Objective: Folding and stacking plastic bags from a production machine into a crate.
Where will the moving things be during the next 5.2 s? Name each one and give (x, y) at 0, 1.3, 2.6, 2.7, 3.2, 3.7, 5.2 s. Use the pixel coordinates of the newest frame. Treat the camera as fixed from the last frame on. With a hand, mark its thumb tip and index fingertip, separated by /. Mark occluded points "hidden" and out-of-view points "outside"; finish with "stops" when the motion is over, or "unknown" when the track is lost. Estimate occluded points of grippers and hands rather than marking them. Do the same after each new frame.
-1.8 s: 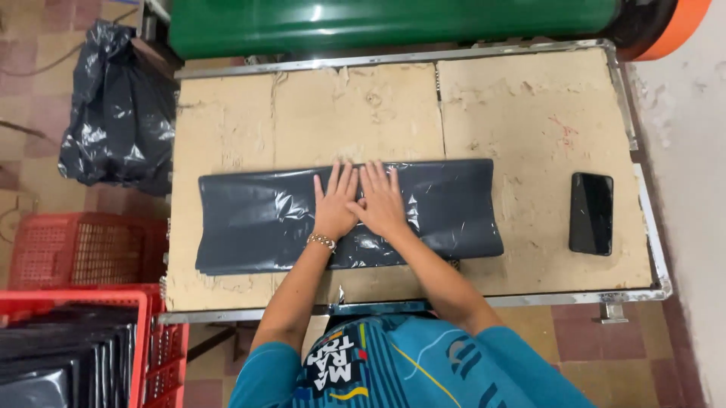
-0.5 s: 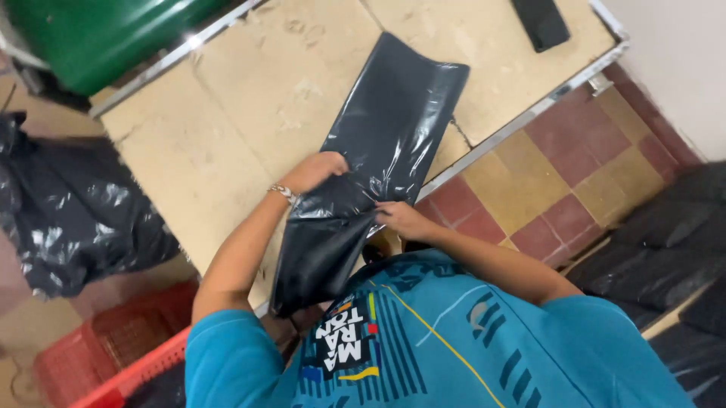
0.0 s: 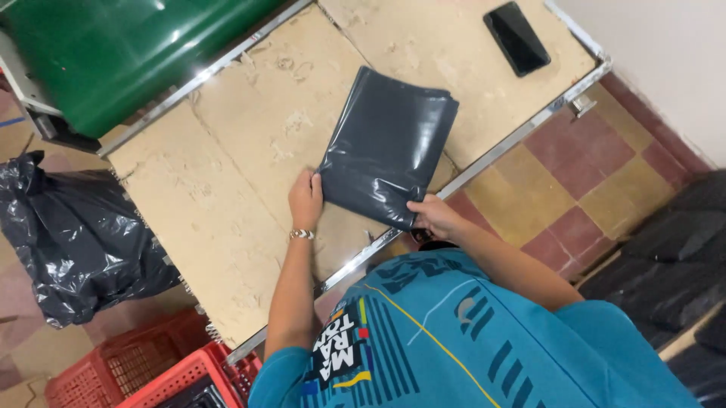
black plastic bag bundle: (386, 147) (394, 155) outside outside outside outside outside
left hand: (317, 172)/(316, 181) (364, 129)/(353, 125) outside outside outside outside outside
right hand: (404, 200)/(403, 198) (419, 155)/(425, 141) outside outside outside outside outside

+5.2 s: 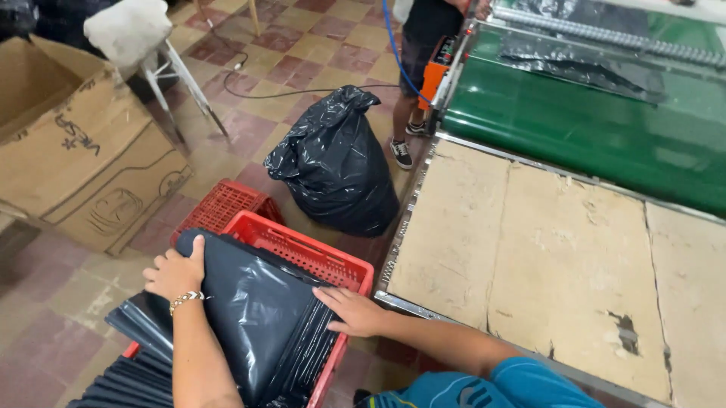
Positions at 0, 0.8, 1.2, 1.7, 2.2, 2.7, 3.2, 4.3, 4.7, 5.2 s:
black plastic bag bundle: (252, 317) (576, 255) stops
black plastic bag bundle: (581, 62) (581, 62) (581, 62) (581, 62) (555, 161) (542, 234) (540, 279) (539, 216) (537, 222) (542, 241)
left hand: (200, 236)/(173, 254) (491, 257)/(481, 243) (550, 224)/(540, 226) (557, 164)/(550, 170) (572, 179)/(558, 184) (613, 271)/(583, 242) (470, 108)/(471, 99) (447, 241)/(436, 244) (452, 243)/(437, 239) (448, 267)/(435, 273)
right hand: (326, 326)/(313, 293) (663, 283)/(621, 265) (680, 355)/(686, 346) (657, 363)/(665, 350) (674, 319)/(681, 311) outside outside (687, 330)/(691, 339) (690, 341)/(692, 344) (706, 370)/(715, 385)

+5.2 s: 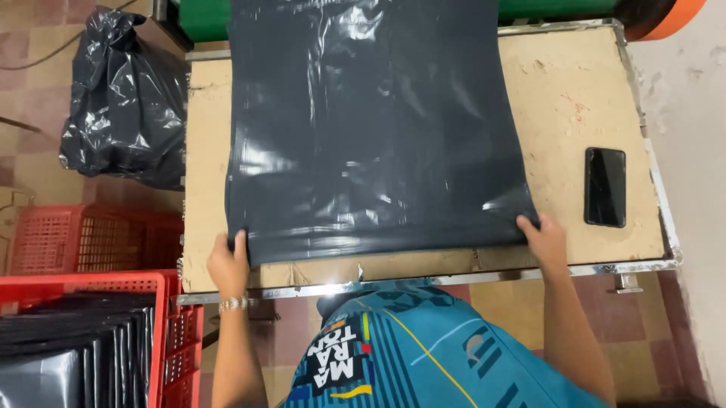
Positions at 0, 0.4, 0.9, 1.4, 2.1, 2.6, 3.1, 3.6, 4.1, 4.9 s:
black plastic bag bundle: (372, 130) (374, 145) (373, 138) (372, 140) (371, 148) (373, 178) (377, 178) (388, 177) (369, 178) (373, 187)
left hand: (244, 233)/(236, 244) (337, 198)/(327, 180) (350, 128)/(342, 103) (346, 121)/(338, 94) (311, 125)/(304, 91) (224, 137)/(217, 117) (338, 117)/(320, 87) (258, 102)/(252, 96) (240, 208)/(241, 207) (382, 220)/(372, 187)
right hand: (515, 215)/(528, 222) (406, 212)/(413, 187) (361, 155)/(365, 124) (473, 39)/(506, 26) (502, 66)/(516, 51) (521, 118)/(508, 115) (412, 122)/(421, 85) (483, 80)/(485, 74) (520, 185)/(517, 181) (350, 229)/(355, 189)

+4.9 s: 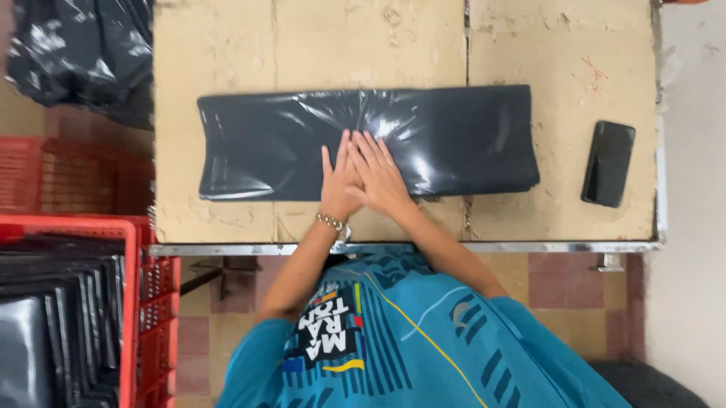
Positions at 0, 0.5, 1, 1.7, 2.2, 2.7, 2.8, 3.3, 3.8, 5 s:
black plastic bag bundle: (369, 143) (379, 138) (383, 136) (385, 150) (410, 199) (466, 170) (466, 171) (466, 177) (446, 224) outside
left hand: (375, 180)/(367, 143) (276, 158)/(233, 144) (361, 133)/(338, 88) (294, 201)/(296, 192) (376, 140)/(372, 177) (376, 144)/(371, 150) (374, 146)/(369, 153) (448, 121)/(430, 93) (410, 243)/(399, 224) outside
right hand: (340, 188)/(348, 143) (457, 157)/(492, 129) (399, 117)/(425, 82) (325, 211)/(331, 171) (396, 216)/(393, 220) (432, 222)/(426, 226) (434, 222)/(433, 226) (471, 217)/(468, 210) (443, 170)/(446, 148) outside

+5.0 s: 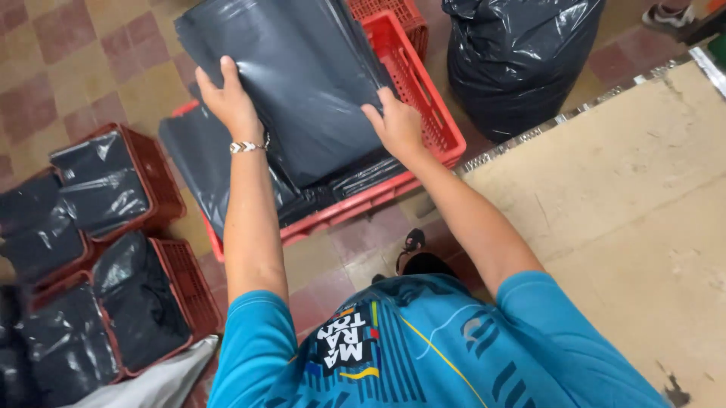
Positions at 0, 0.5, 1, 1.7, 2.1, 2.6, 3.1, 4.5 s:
black plastic bag bundle: (293, 85) (307, 88) (322, 85) (334, 90) (329, 102) (330, 86) (328, 118) (328, 118)
left hand: (223, 60)/(198, 69) (250, 45)/(241, 55) outside outside/(315, 23) outside/(314, 22) outside (495, 224)/(494, 215) (671, 287)/(663, 281)
right hand: (363, 107)/(381, 98) (359, 87)/(373, 84) (315, 116)/(332, 54) (323, 116)/(345, 64) (327, 117)/(346, 67) (404, 169)/(419, 149) (573, 342)/(577, 331) outside

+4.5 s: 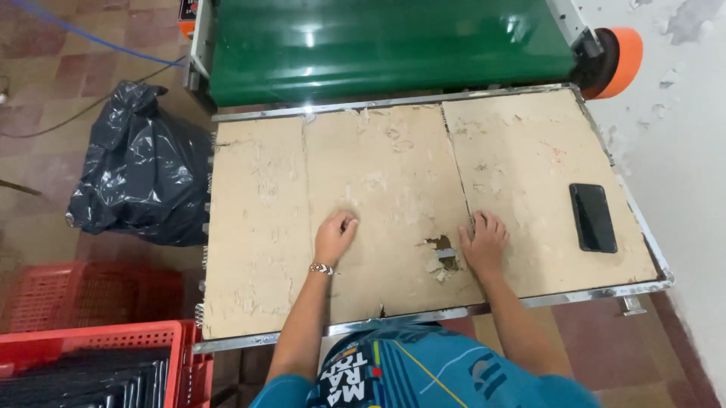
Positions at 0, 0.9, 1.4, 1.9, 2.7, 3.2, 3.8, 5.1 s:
black plastic bag bundle: outside outside outside (362, 57) (398, 190) (412, 240) (373, 158) (380, 185)
left hand: (357, 220)/(354, 220) (355, 143)/(354, 145) (355, 102)/(356, 112) (343, 116)/(349, 116) (265, 320)/(257, 323) (81, 290)/(68, 279) (276, 234)/(247, 240) (266, 278)/(249, 278)
right hand: (462, 226)/(475, 214) (459, 226)/(473, 212) (462, 229)/(474, 213) (464, 230)/(474, 215) (499, 216)/(529, 189) (562, 328)/(562, 326) (505, 211)/(516, 207) (515, 258)/(525, 249)

